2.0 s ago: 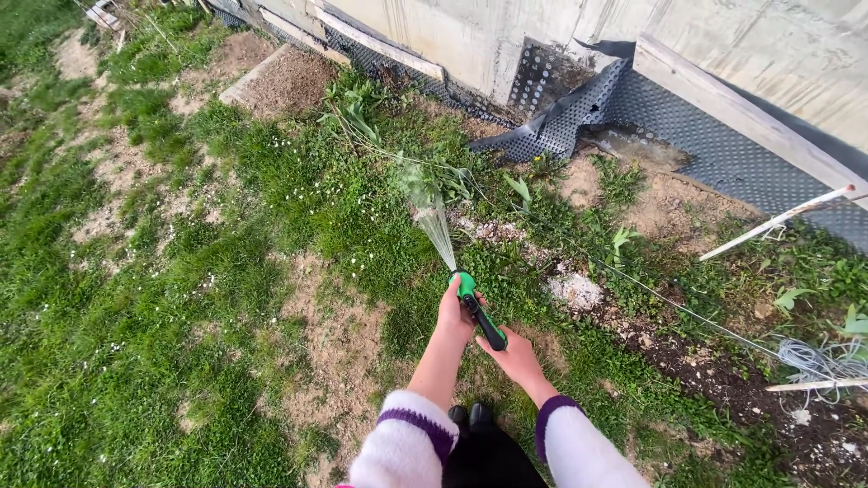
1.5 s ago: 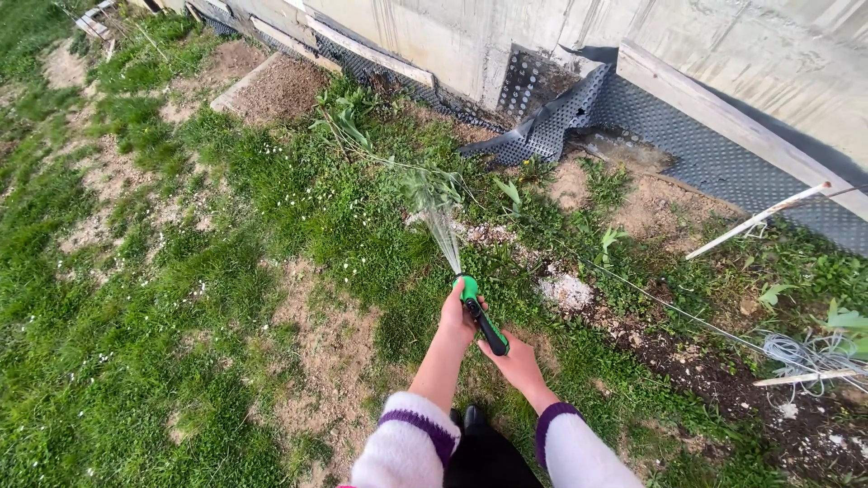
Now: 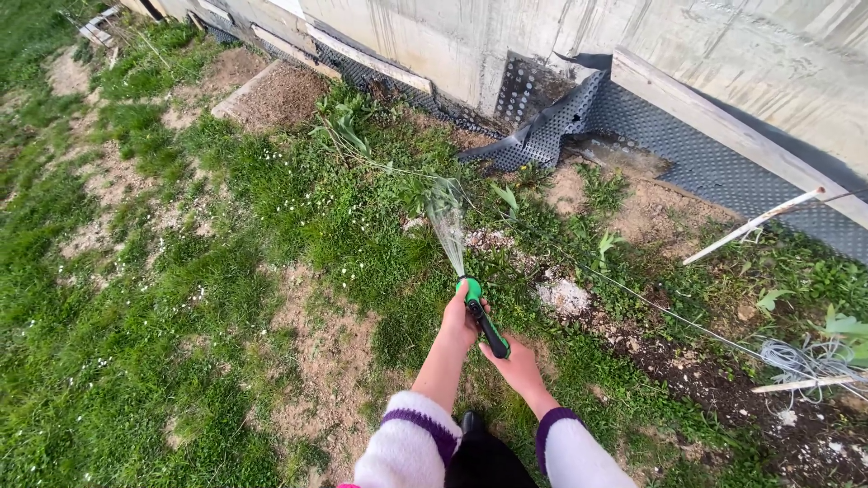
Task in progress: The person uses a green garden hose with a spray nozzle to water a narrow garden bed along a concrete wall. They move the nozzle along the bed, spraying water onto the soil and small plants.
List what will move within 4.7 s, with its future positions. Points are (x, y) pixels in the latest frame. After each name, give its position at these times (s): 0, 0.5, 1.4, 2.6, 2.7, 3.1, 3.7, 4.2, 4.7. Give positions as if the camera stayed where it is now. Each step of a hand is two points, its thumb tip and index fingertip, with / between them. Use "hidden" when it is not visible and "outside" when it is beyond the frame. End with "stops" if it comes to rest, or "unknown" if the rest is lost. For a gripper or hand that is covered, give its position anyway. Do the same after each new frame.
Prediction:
left hand: (463, 278)/(480, 296) (448, 274)/(466, 290) (471, 276)/(486, 294) (471, 270)/(487, 288) (467, 270)/(483, 287) (451, 269)/(466, 285) (461, 275)/(478, 292) (483, 279)/(495, 298) (482, 277)/(496, 295)
right hand: (479, 344)/(491, 348) (465, 337)/(482, 334) (485, 339)/(505, 337) (486, 335)/(504, 331) (482, 333)/(500, 329) (467, 333)/(482, 339) (475, 339)/(499, 334) (493, 345)/(515, 340) (493, 343)/(507, 356)

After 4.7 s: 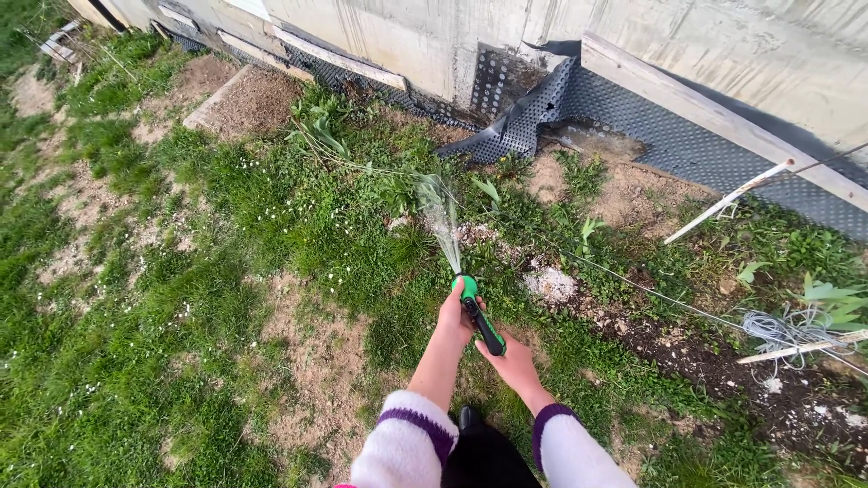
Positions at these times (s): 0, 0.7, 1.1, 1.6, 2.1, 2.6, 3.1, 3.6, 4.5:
green garden hose with green and black spray nozzle: (476, 312) (446, 306) (438, 307) (456, 310) (480, 313) (475, 310) (453, 307) (440, 308) (475, 316)
left hand: (458, 276)/(475, 294) (426, 273)/(444, 288) (417, 273)/(435, 288) (436, 275)/(453, 292) (463, 276)/(478, 294) (458, 274)/(473, 292) (433, 273)/(451, 289) (418, 275)/(437, 290) (458, 279)/(474, 297)
right hand: (472, 344)/(488, 355) (447, 336)/(464, 336) (439, 335)/(456, 338) (454, 338)/(476, 330) (475, 340)/(497, 332) (472, 340)/(487, 338) (451, 337)/(468, 342) (435, 340)/(460, 331) (471, 344)/(494, 338)

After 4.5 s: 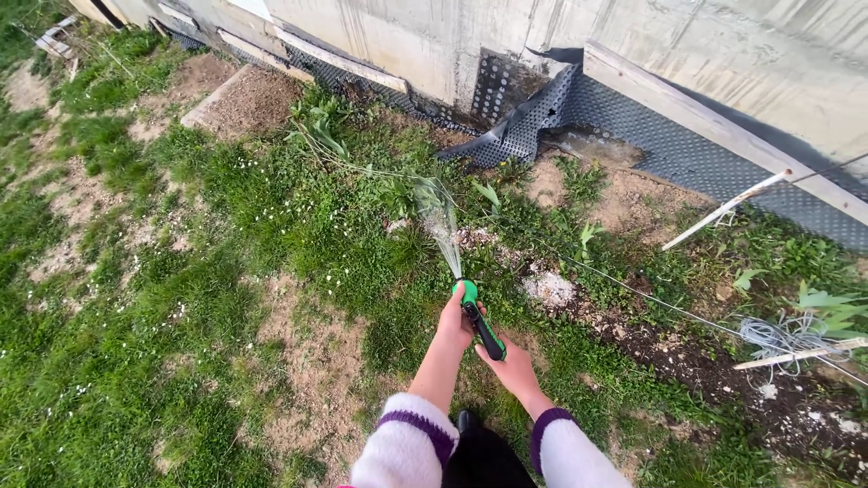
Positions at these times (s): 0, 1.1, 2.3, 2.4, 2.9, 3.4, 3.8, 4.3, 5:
green garden hose with green and black spray nozzle: (476, 319) (444, 311) (511, 337) (516, 338) (529, 326) (524, 326) (527, 315) (527, 317) (528, 308)
left hand: (459, 281)/(475, 299) (425, 279)/(442, 293) (500, 297)/(510, 312) (507, 298)/(516, 313) (524, 294)/(534, 310) (520, 296)/(536, 316) (542, 298)/(538, 310) (547, 319)/(540, 321) (548, 306)/(543, 316)
right hand: (473, 347)/(495, 340) (446, 340)/(460, 346) (504, 369)/(514, 376) (509, 369)/(518, 366) (522, 359)/(531, 357) (517, 358)/(525, 357) (520, 347)/(524, 344) (520, 348)/(526, 342) (522, 340)/(526, 336)

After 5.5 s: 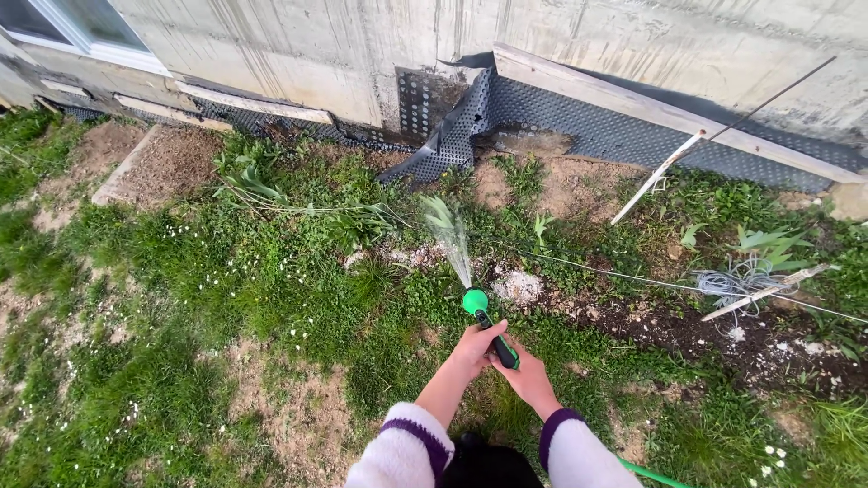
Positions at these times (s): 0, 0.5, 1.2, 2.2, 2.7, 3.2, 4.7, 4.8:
green garden hose with green and black spray nozzle: (488, 325) (462, 326) (459, 333) (477, 344) (482, 344) (475, 337) (471, 352) (476, 354)
left hand: (507, 322)/(503, 327) (481, 320)/(477, 332) (476, 323)/(475, 335) (495, 336)/(493, 348) (499, 337)/(495, 347) (490, 329)/(487, 339) (486, 342)/(487, 356) (492, 344)/(490, 355)
right hand: (490, 359)/(500, 338) (461, 361)/(477, 349) (461, 369)/(474, 343) (478, 379)/(486, 362) (484, 381)/(498, 353) (477, 375)/(483, 360) (472, 389)/(481, 374) (477, 390)/(485, 367)

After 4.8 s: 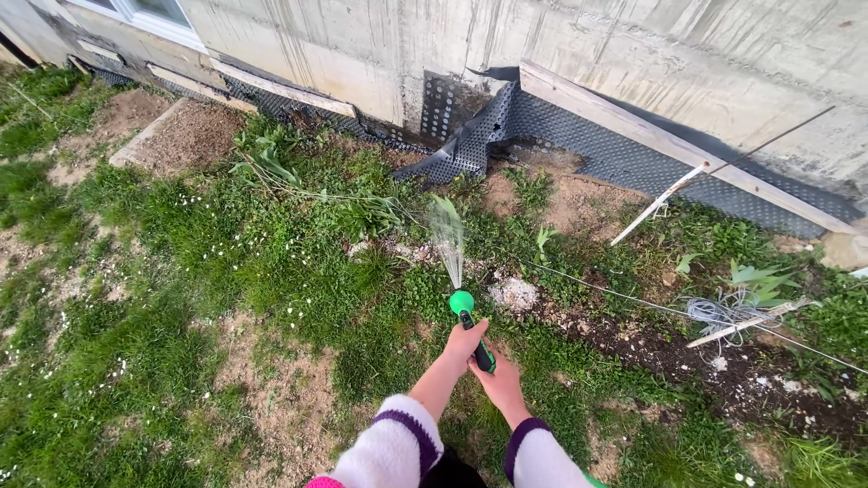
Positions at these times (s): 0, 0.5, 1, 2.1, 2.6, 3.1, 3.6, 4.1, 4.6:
left hand: (487, 320)/(484, 330) (504, 324)/(501, 337) (491, 320)/(487, 331) (481, 319)/(477, 331) (500, 324)/(499, 337) (493, 320)/(490, 329) (475, 314)/(473, 326) (476, 316)/(475, 328) (496, 324)/(493, 333)

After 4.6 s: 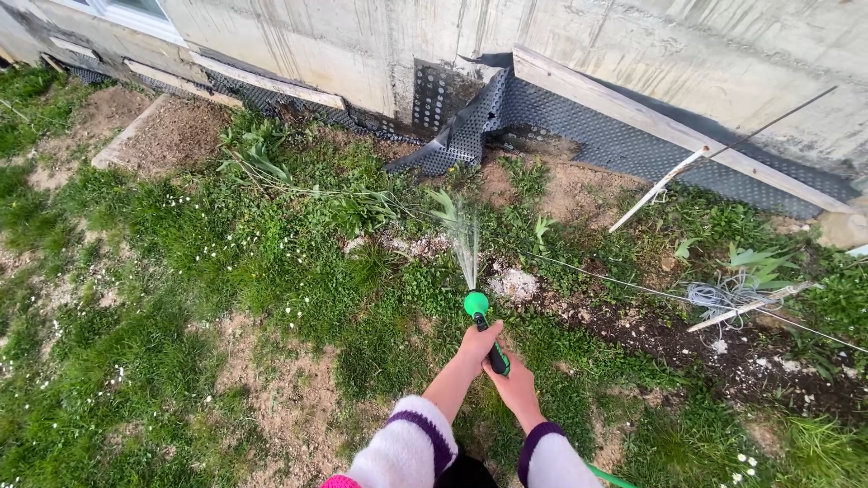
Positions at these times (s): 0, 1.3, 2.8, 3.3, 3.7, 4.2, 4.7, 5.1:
green garden hose with green and black spray nozzle: (484, 329) (452, 322) (482, 332) (463, 327) (452, 324) (462, 329) (484, 336) (478, 332)
left hand: (501, 322)/(498, 331) (467, 312)/(467, 325) (498, 324)/(497, 336) (478, 317)/(478, 330) (465, 313)/(464, 324) (477, 319)/(475, 331) (501, 327)/(499, 337) (494, 323)/(493, 336)
right hand: (482, 362)/(490, 354) (454, 354)/(467, 331) (479, 365)/(486, 359) (463, 361)/(469, 361) (453, 357)/(465, 337) (462, 362)/(475, 340) (482, 368)/(490, 355) (477, 364)/(482, 359)

